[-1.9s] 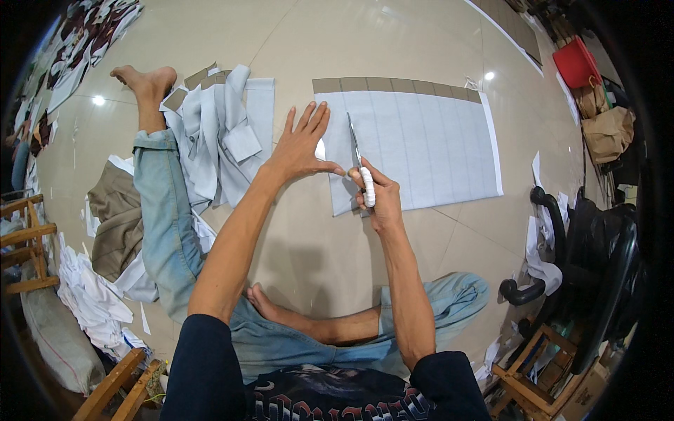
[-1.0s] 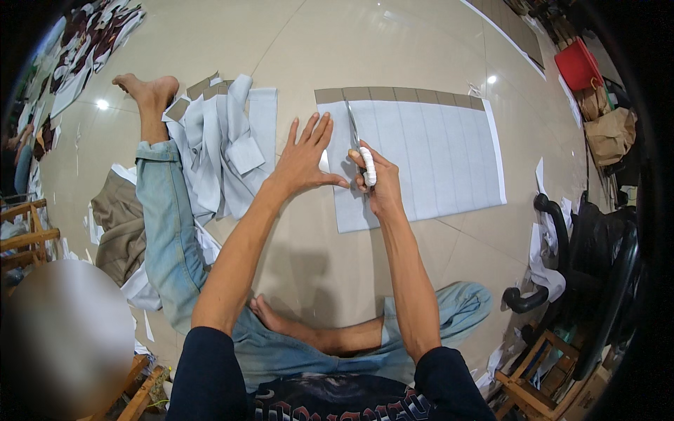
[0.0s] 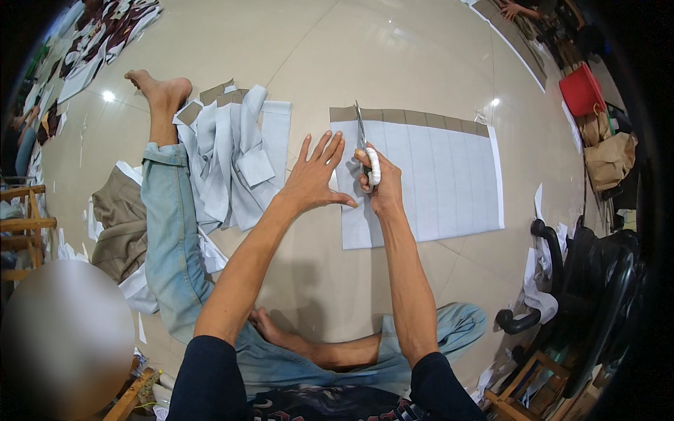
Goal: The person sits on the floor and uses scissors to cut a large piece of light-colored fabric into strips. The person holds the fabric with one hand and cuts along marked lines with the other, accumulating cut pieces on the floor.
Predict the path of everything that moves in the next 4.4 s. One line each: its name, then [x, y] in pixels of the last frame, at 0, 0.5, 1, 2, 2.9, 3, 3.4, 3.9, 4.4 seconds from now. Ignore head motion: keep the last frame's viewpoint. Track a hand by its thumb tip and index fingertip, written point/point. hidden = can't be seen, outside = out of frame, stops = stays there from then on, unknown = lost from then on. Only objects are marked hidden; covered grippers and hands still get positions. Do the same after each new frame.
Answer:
scissors with white-wrapped handle: [366, 151] [383, 165] [416, 290] [410, 280] [418, 281] [419, 282] [371, 301] [361, 291] [348, 281]
light fabric sheet with marked lines: [428, 179] [432, 179] [437, 181] [437, 181] [424, 178] [421, 179] [404, 179] [401, 181] [396, 185]
light fabric strip with brown end: hidden [352, 179] [246, 147] [234, 138] hidden hidden hidden hidden hidden
right hand: [362, 155]/[363, 144] [377, 173]/[378, 159] [413, 301]/[415, 280] [407, 292]/[411, 272] [412, 294]/[418, 271] [414, 294]/[420, 272] [372, 312]/[371, 290] [361, 302]/[361, 280] [342, 291]/[347, 270]

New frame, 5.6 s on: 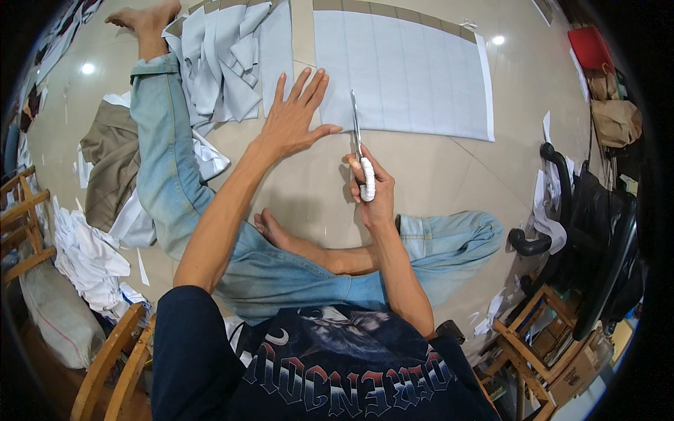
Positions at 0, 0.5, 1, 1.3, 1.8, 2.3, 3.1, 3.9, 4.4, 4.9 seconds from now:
scissors with white-wrapped handle: [360, 156] [362, 145] [359, 137] [360, 133] [358, 122] [357, 104] [352, 84] [355, 66] [351, 53] [350, 36]
right hand: [353, 165]/[358, 146] [356, 153]/[359, 137] [352, 145]/[356, 129] [356, 138]/[357, 125] [351, 129]/[356, 114] [349, 106]/[353, 98] [345, 83]/[350, 78] [348, 65]/[350, 61] [343, 54]/[348, 48] [344, 35]/[348, 33]

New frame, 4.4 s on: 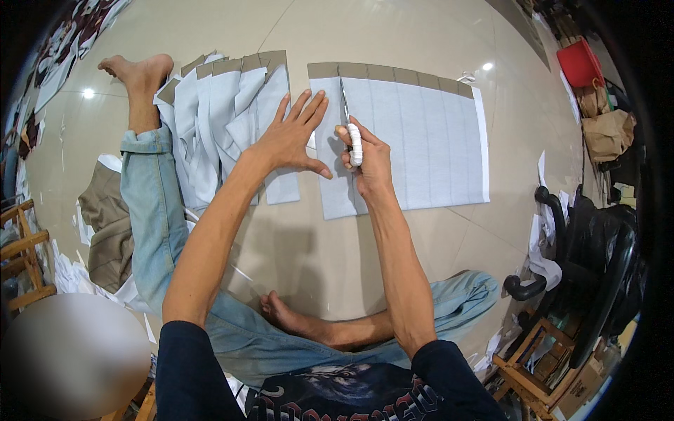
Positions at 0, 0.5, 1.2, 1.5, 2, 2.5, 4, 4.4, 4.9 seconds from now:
scissors with white-wrapped handle: [351, 128] [349, 109] [436, 256] [412, 271] [385, 250] [383, 247] [381, 231] [385, 218] [382, 215]
right hand: [342, 132]/[346, 120] [344, 111]/[347, 102] [432, 266]/[432, 242] [411, 282]/[409, 258] [382, 263]/[381, 240] [376, 257]/[379, 234] [378, 243]/[380, 221] [380, 229]/[381, 209] [380, 224]/[380, 204]

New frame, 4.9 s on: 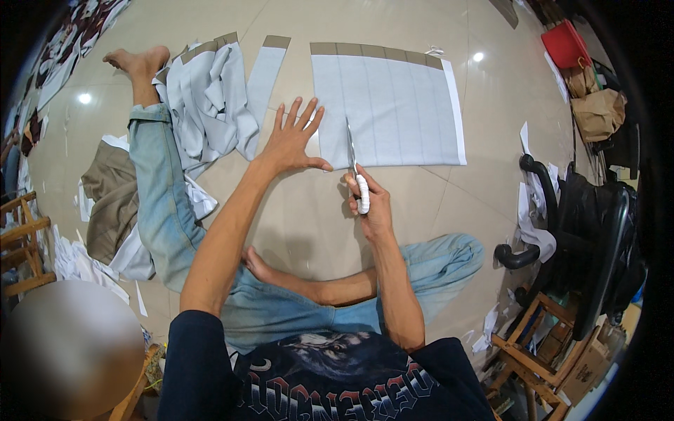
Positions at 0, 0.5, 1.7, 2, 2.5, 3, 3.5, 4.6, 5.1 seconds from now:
scissors with white-wrapped handle: [357, 175] [354, 160] [351, 129] [353, 120] [350, 114] [349, 103] [347, 89] [410, 229] [368, 228]
light fabric sheet with marked lines: [389, 105] hidden [386, 105] [388, 105] [387, 105] [386, 104] [386, 103] [408, 108] [404, 110]
light fabric strip with brown end: hidden hidden hidden hidden hidden hidden [329, 108] [224, 91] hidden
right hand: [355, 182]/[355, 166] [350, 164]/[353, 152] [345, 129]/[349, 121] [349, 121]/[350, 115] [343, 114]/[346, 109] [344, 102]/[347, 95] [342, 89]/[345, 84] [409, 242]/[407, 219] [370, 239]/[369, 216]

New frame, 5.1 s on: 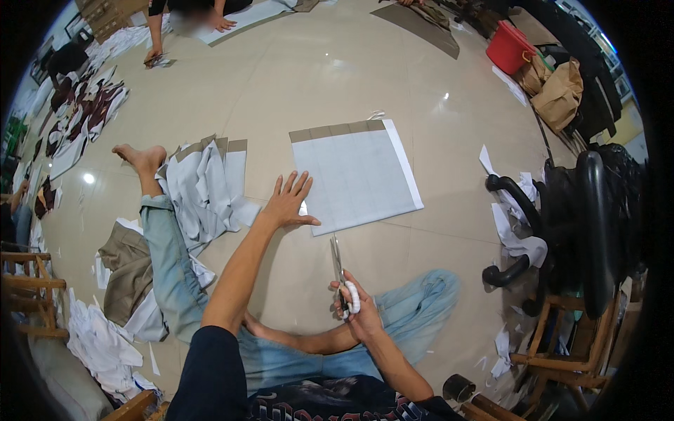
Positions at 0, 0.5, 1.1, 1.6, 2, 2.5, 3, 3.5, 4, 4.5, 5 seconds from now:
scissors with white-wrapped handle: [343, 282] [367, 195] [447, 184] [388, 153] [378, 156] [446, 216] [349, 283] [336, 279] [335, 280] [334, 274] [331, 272]
light fabric sheet with marked lines: [356, 176] hidden hidden [341, 190] [338, 190] [335, 191] [339, 191] [336, 193] [335, 193] [335, 193] hidden
thin white fabric scrap: [376, 116] [376, 116] [376, 116] [376, 116] [365, 124] hidden hidden hidden hidden hidden hidden
right hand: [345, 291]/[344, 273] [369, 201]/[366, 186] [445, 179]/[447, 170] [386, 154]/[389, 147] [376, 160]/[378, 151] [448, 219]/[444, 211] [349, 288]/[347, 273] [331, 289]/[333, 271] [330, 288]/[333, 271] [330, 281]/[332, 267] [328, 280]/[330, 263]

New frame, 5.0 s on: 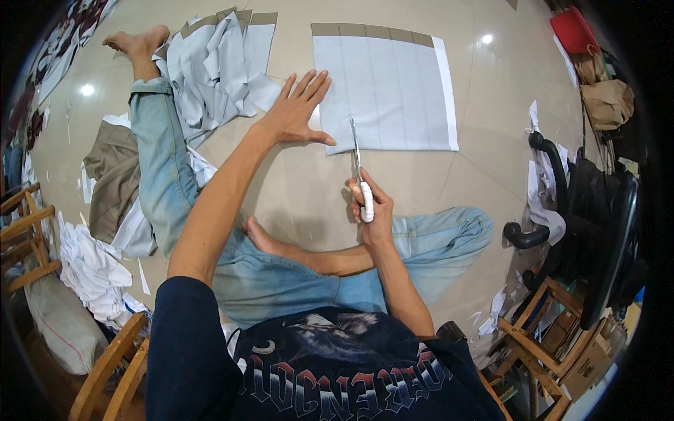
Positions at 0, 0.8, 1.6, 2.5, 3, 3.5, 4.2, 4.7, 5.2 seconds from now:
scissors with white-wrapped handle: [360, 181] [361, 165] [358, 147] [356, 125] [356, 116] [353, 104] [351, 82] [352, 73] [348, 65]
right hand: [356, 191]/[359, 170] [353, 172]/[359, 157] [352, 153]/[357, 139] [349, 129]/[354, 119] [349, 119]/[354, 110] [346, 106]/[350, 98] [344, 83]/[349, 78] [346, 74]/[349, 68] [341, 64]/[345, 60]

